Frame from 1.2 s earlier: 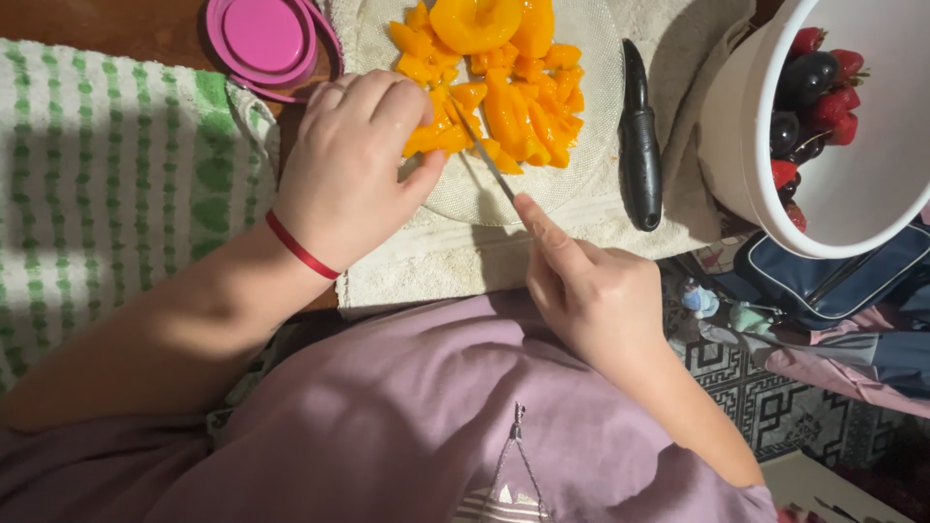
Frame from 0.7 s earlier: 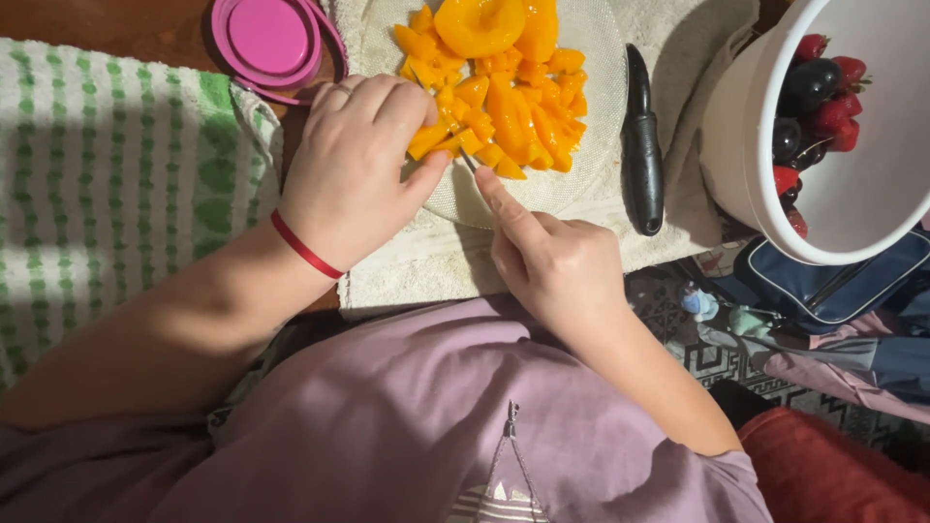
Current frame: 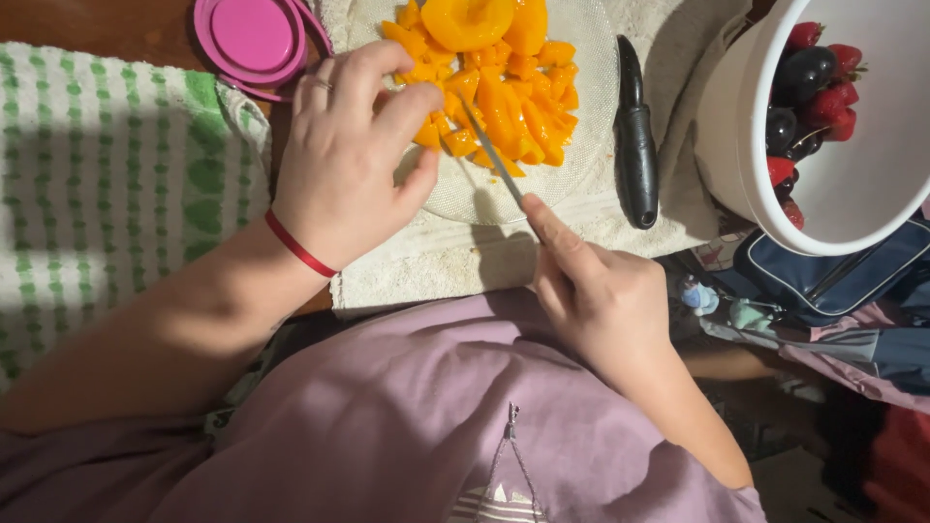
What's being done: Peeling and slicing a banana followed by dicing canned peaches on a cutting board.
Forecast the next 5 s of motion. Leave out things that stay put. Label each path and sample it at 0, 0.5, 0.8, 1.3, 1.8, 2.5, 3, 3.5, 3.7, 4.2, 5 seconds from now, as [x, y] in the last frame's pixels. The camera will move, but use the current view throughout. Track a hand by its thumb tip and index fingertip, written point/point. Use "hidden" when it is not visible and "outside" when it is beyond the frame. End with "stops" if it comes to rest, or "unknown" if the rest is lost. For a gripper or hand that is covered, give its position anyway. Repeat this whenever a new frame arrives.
kitchen knife with steel blade: [520, 200] [512, 206] [507, 208] [512, 216] [466, 183] [472, 194] [448, 180] [473, 201] [524, 215] [600, 241] [607, 204]
bunch of long peach slices: [513, 119] [513, 119] [513, 119] [513, 119] [513, 119] [513, 119] [513, 119] [513, 119] [513, 119] [539, 130] [496, 140]
small bunch of peach chunks: [430, 128] [425, 116] [426, 116] [424, 117] [399, 122] [396, 123] [398, 133] [408, 112] [437, 101] hidden hidden
left hand: [422, 144]/[425, 106] [453, 148]/[446, 127] [451, 149]/[437, 133] [448, 143]/[435, 128] [408, 137]/[383, 111] [405, 123]/[385, 108] [400, 138]/[376, 132] [400, 110]/[383, 112] [398, 107]/[411, 69] [512, 125]/[516, 85] [498, 171]/[494, 124]
right hand: [552, 250]/[534, 205] [540, 250]/[523, 205] [539, 258]/[518, 213] [541, 266]/[526, 217] [499, 238]/[478, 186] [503, 243]/[482, 195] [478, 235]/[458, 181] [503, 252]/[483, 202] [554, 264]/[538, 213] [621, 295]/[612, 243] [629, 254]/[623, 207]

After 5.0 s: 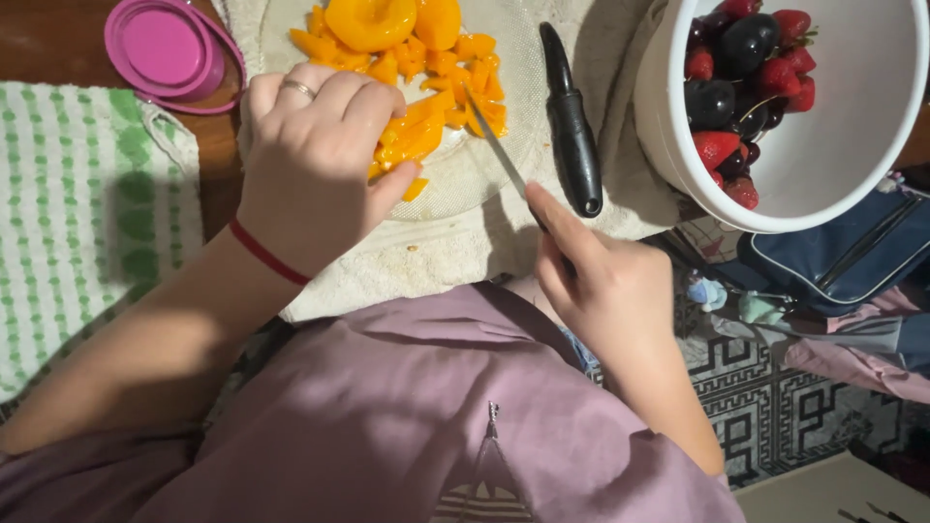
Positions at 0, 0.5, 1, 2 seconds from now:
kitchen knife with steel blade: [525, 190] [488, 173] [461, 170] [450, 182]
bunch of long peach slices: [407, 134] [398, 133] [387, 138] [377, 138]
left hand: [414, 165]/[391, 116] [396, 137]/[384, 127] [395, 138]/[376, 126] [398, 143]/[364, 109]
right hand: [557, 241]/[536, 191] [522, 222]/[495, 175] [502, 218]/[468, 174] [485, 237]/[456, 187]

